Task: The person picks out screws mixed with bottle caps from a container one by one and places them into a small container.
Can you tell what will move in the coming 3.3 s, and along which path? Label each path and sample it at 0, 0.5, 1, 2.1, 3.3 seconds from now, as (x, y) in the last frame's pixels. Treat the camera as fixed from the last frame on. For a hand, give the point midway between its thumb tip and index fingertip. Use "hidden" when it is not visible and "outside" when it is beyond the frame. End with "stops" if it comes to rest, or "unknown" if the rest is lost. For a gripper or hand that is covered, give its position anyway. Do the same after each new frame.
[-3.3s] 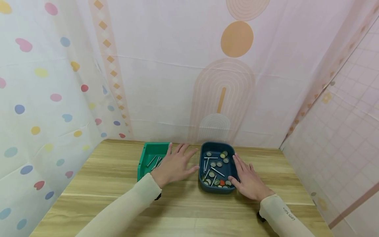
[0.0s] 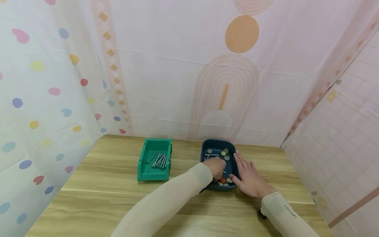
silver screw: hidden hidden (220, 161) (195, 159) hidden
left hand: (211, 174) (214, 163) (212, 163) (186, 160) unknown

